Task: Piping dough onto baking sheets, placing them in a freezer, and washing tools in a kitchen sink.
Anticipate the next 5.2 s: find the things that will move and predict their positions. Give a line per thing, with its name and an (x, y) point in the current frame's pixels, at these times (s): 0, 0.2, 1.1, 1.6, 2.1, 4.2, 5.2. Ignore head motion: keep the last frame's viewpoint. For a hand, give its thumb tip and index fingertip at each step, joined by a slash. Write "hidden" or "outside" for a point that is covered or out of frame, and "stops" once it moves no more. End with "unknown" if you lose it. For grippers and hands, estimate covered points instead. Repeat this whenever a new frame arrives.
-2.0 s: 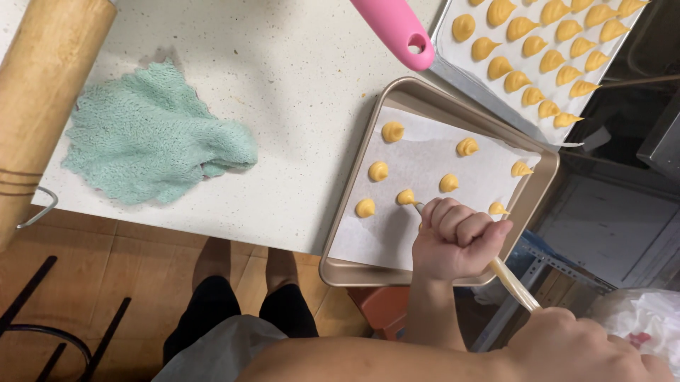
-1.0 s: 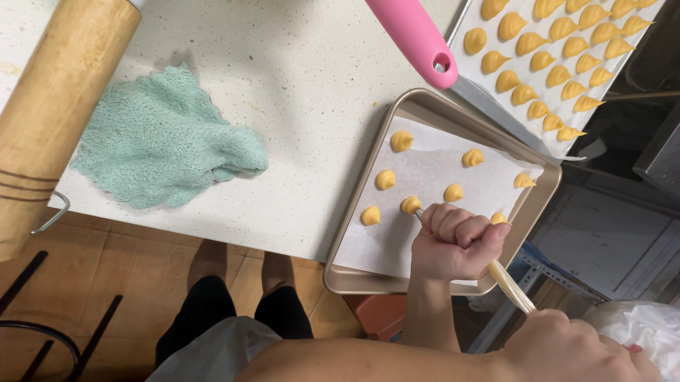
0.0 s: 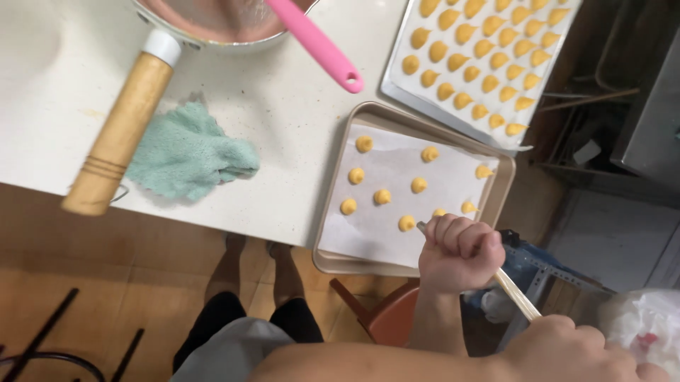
piping bag with yellow dough: (510, 289) (511, 323) (476, 289) outside hidden outside outside
left hand: outside/(610, 371) outside (473, 218)/(468, 252) outside unknown
right hand: (498, 237)/(469, 258) (464, 282)/(449, 298) (490, 326)/(493, 336) outside outside outside outside

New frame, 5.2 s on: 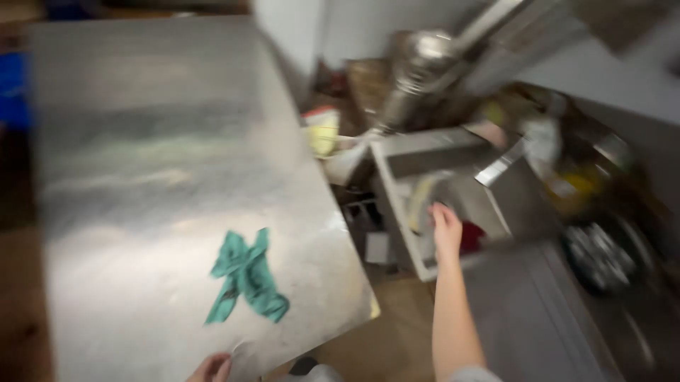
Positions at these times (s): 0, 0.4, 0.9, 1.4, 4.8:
left hand: (230, 360)/(228, 357) outside outside outside unknown
right hand: (434, 212)/(432, 209) (212, 354)/(206, 359) outside outside unknown

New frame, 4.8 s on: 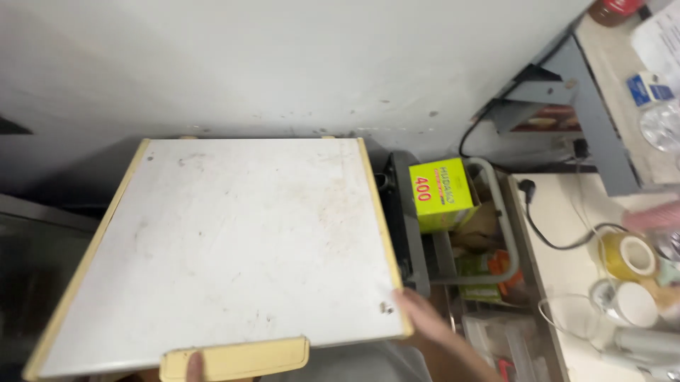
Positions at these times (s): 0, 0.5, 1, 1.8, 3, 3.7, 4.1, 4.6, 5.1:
small gold baking tray with dough drops: outside outside outside outside outside outside outside outside (261, 286)
white chest freezer lid: (234, 255) (239, 153) hidden hidden hidden hidden hidden (265, 119) (265, 119)
right hand: (395, 293)/(388, 299) (423, 123)/(414, 126) (392, 268)/(393, 276) outside outside outside outside outside (334, 281)/(344, 277)

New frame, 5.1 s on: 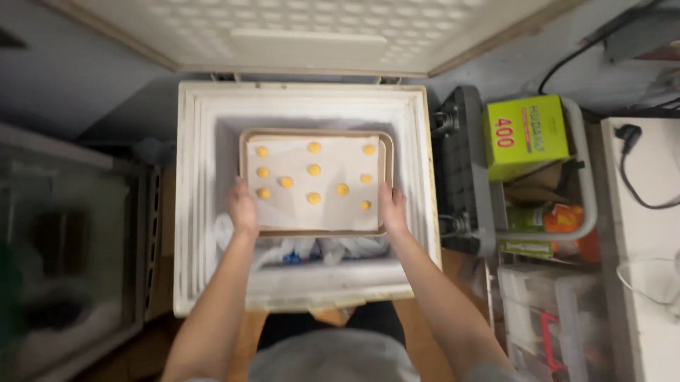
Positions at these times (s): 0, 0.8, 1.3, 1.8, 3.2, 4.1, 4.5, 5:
small gold baking tray with dough drops: (316, 183) (291, 149) (338, 151) stops
left hand: (240, 180)/(252, 188) (248, 164)/(242, 165) (317, 198)/(323, 194) outside outside outside outside outside
right hand: (385, 185)/(392, 186) (348, 160)/(356, 163) (385, 249)/(395, 241) outside outside outside outside outside

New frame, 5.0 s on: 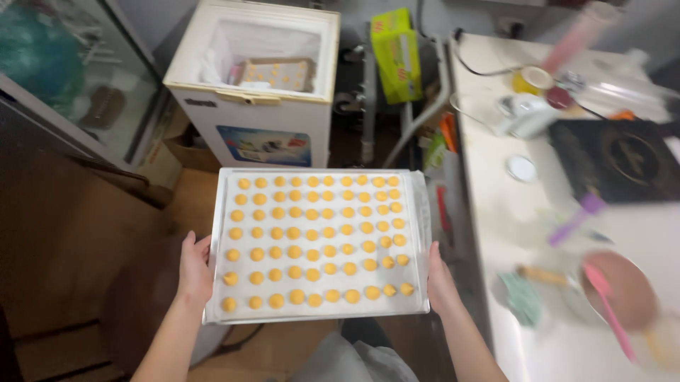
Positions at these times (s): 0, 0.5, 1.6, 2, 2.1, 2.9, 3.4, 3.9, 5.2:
large silver baking tray with rows of dough drops: (317, 243) (276, 89) (253, 43) (256, 46) (257, 44) (263, 42) (260, 57) (270, 68) (279, 97)
left hand: (194, 232)/(226, 232) (175, 104)/(202, 112) (170, 67)/(195, 80) (169, 57)/(194, 75) (170, 57)/(195, 75) (230, 99)/(230, 98) (232, 113)/(233, 113) (242, 115)/(244, 113) (249, 134)/(250, 136)
right hand: (435, 242)/(412, 244) (370, 96)/(357, 109) (333, 83)/(321, 83) (317, 103)/(320, 98) (314, 97)/(314, 93) (324, 94)/(319, 91) (315, 95)/(314, 94) (321, 100)/(320, 100) (327, 133)/(328, 135)

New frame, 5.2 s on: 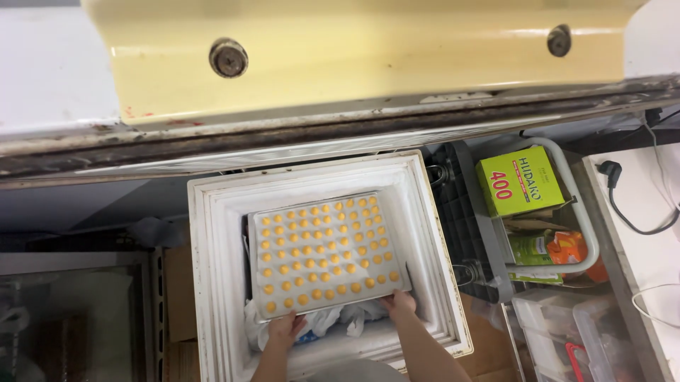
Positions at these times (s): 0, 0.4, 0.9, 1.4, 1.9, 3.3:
large silver baking tray with rows of dough drops: (327, 255) (325, 251) (302, 249) stops
left hand: (295, 309)/(294, 304) (306, 314)/(300, 315) (288, 340)/(288, 340) (262, 345)/(260, 340) (253, 371)/(251, 370) (243, 380)/(243, 375)
right hand: (394, 290)/(393, 284) (388, 287)/(385, 286) (319, 304)/(316, 297) (283, 328)/(290, 325) (294, 323)/(299, 317) (257, 322)/(264, 319)

